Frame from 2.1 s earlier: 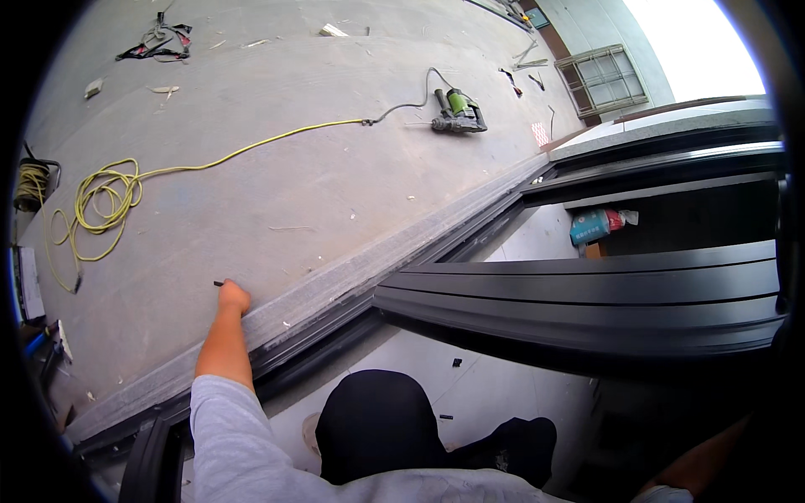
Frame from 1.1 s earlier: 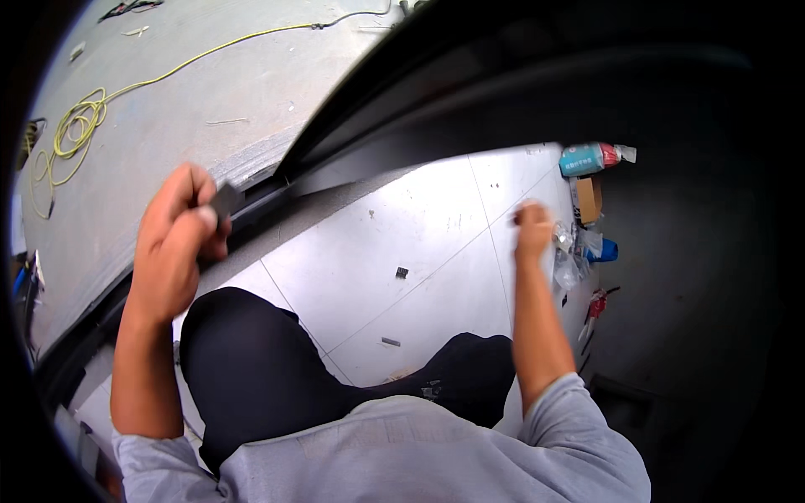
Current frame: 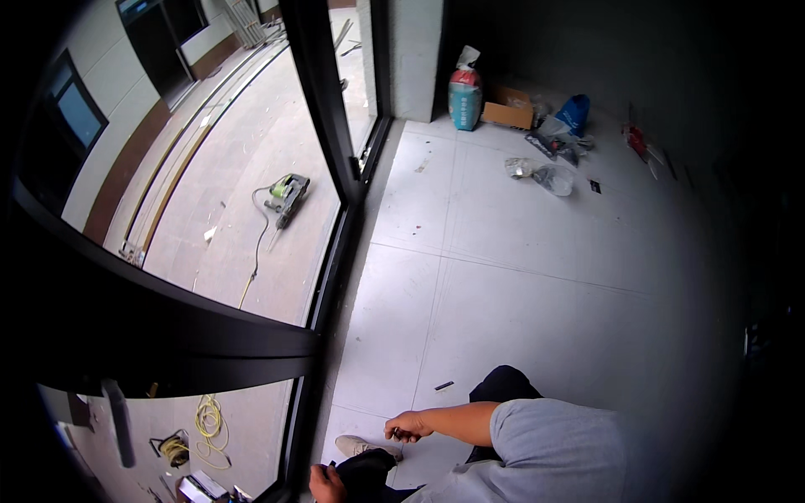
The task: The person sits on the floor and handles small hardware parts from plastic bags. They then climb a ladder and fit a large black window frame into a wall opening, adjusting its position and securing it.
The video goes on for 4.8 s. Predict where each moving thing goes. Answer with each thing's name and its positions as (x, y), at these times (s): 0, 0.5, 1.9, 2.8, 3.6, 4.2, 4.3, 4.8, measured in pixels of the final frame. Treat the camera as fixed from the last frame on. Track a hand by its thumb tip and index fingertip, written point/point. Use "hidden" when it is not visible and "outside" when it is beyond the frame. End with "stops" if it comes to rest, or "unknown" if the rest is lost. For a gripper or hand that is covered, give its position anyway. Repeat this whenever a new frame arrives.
small black plastic spacer: (332, 467) (443, 471) hidden hidden hidden hidden hidden hidden
small black plastic spacer: (398, 433) hidden outside hidden hidden hidden hidden hidden
left hand: (331, 469)/(326, 467) (464, 473)/(455, 466) unknown
right hand: (385, 430)/(388, 437) (433, 458)/(440, 468) (352, 495)/(372, 493) unknown

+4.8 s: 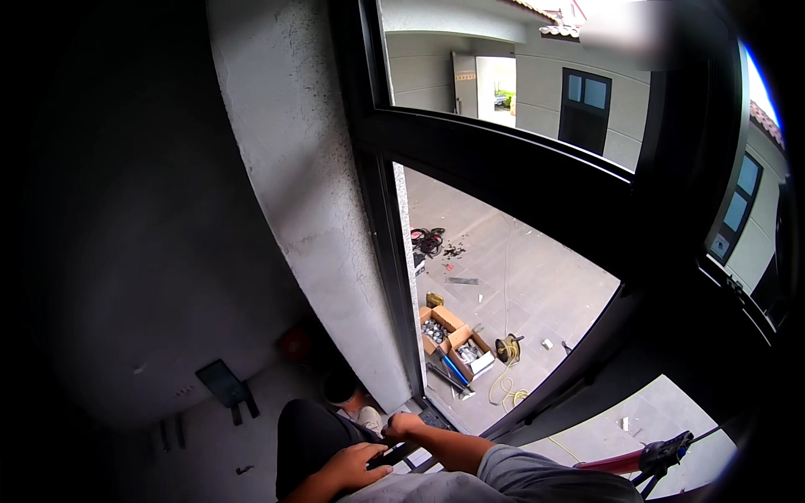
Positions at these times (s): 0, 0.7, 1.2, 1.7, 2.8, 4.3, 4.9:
left hand: (390, 470)/(385, 450) (420, 336)/(422, 325) (423, 125)/(421, 110) (465, 136)/(459, 131) (403, 210)/(403, 210) (395, 254)/(396, 264) (399, 253)/(399, 261)
right hand: (382, 433)/(394, 432) (427, 377)/(432, 399) (460, 442)/(452, 446) (518, 267)/(530, 257) (525, 178)/(566, 144) (529, 185)/(575, 142) (529, 184)/(580, 142)

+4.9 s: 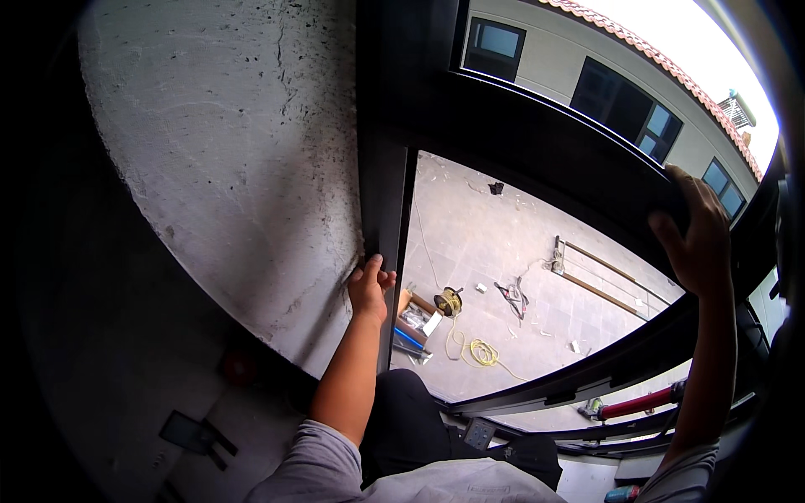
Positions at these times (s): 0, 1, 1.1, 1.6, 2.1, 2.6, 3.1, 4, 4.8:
left hand: (376, 256)/(377, 267) (370, 256)/(372, 267) (370, 256)/(372, 267) (387, 254)/(372, 265) (387, 253)/(368, 264) (389, 251)/(371, 263) (384, 251)/(371, 259) (632, 145)/(614, 128) (427, 162)/(457, 159)
right hand: (648, 216)/(673, 170) (643, 213)/(670, 169) (643, 213)/(670, 169) (639, 212)/(667, 171) (638, 213)/(669, 172) (638, 211)/(669, 173) (637, 211)/(667, 175) (636, 211)/(676, 194) (641, 206)/(678, 191)

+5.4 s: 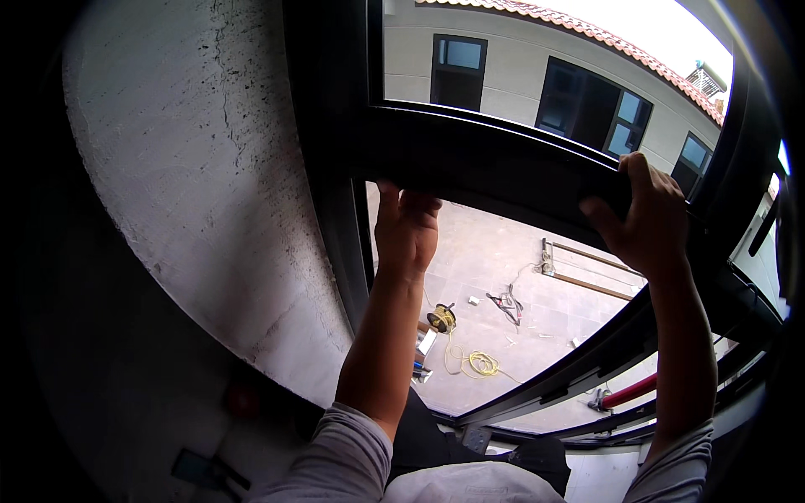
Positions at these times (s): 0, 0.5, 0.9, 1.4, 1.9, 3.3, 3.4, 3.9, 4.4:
left hand: (377, 181)/(401, 163) (383, 181)/(403, 170) (368, 188)/(390, 174) (358, 206)/(381, 180) (367, 216)/(393, 203) (521, 159)/(509, 161) (537, 126)/(527, 129) outside outside
right hand: (585, 199)/(626, 173) (576, 201)/(623, 182) (570, 202)/(617, 189) (573, 207)/(617, 193) (568, 224)/(610, 212) (561, 218)/(595, 211) (561, 214)/(594, 210) (702, 44)/(678, 63) unknown

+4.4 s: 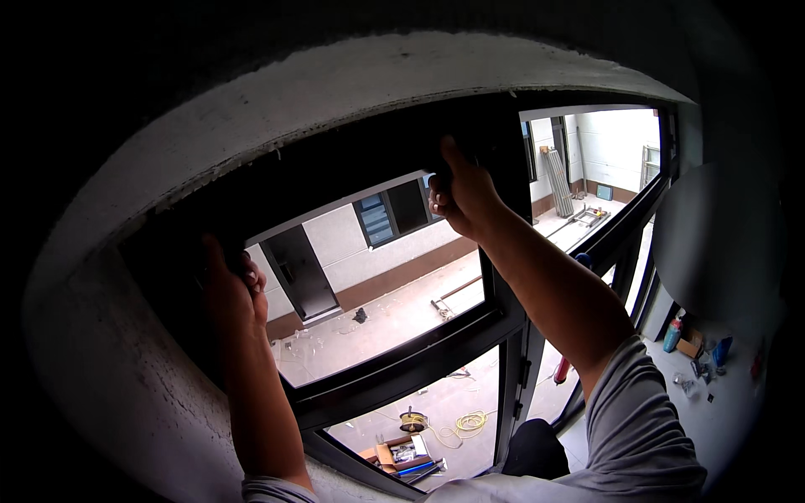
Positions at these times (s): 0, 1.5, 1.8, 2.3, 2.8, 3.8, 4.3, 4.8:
black glazing bead strip: (337, 199) (605, 277) (601, 249) (604, 242) (603, 241) hidden hidden hidden
left hand: (208, 236)/(235, 243) (380, 372)/(358, 356) (388, 381)/(357, 362) (387, 391)/(353, 369) (390, 394)/(353, 374) (404, 403)/(367, 375) (409, 388)/(371, 366) (398, 387)/(373, 357)
right hand: (446, 141)/(434, 165) (603, 258)/(597, 272) (589, 241)/(591, 253) (591, 237)/(602, 241) (594, 238)/(607, 239) (536, 331)/(537, 327) (429, 374)/(431, 350) (426, 369)/(431, 343)

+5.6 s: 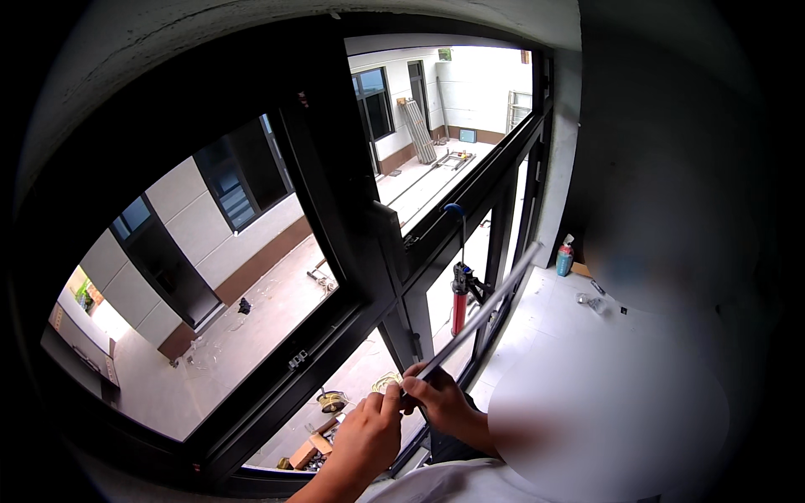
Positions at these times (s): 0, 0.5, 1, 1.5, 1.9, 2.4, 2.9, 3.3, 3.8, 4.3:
red caulking gun with blue hook: (460, 299) (460, 299) (460, 299) (460, 299) (461, 297) (455, 307) (432, 333) stops
black glazing bead strip: (472, 326) (493, 185) (487, 178) (485, 184) hidden hidden hidden hidden hidden hidden
short black glazing bead strip: (309, 205) (309, 205) (309, 205) (309, 205) (309, 205) (309, 205) (309, 205) (309, 205) (315, 221) (276, 351)
left hand: (398, 421)/(393, 390) (272, 388)/(240, 376) (278, 406)/(240, 389) (278, 410)/(240, 391) (278, 399)/(244, 383) (291, 389)/(257, 375) (292, 383)/(258, 368) (296, 381)/(264, 367) (296, 378)/(266, 364) (271, 389)/(266, 382)
right hand: (411, 380)/(406, 371) (488, 178)/(488, 188) (481, 169)/(491, 173) (471, 180)/(481, 184) (455, 216)/(456, 217) (466, 214)/(473, 204) (334, 179)/(357, 146) (315, 145)/(354, 85) (315, 162)/(324, 104) (310, 377)/(256, 338)

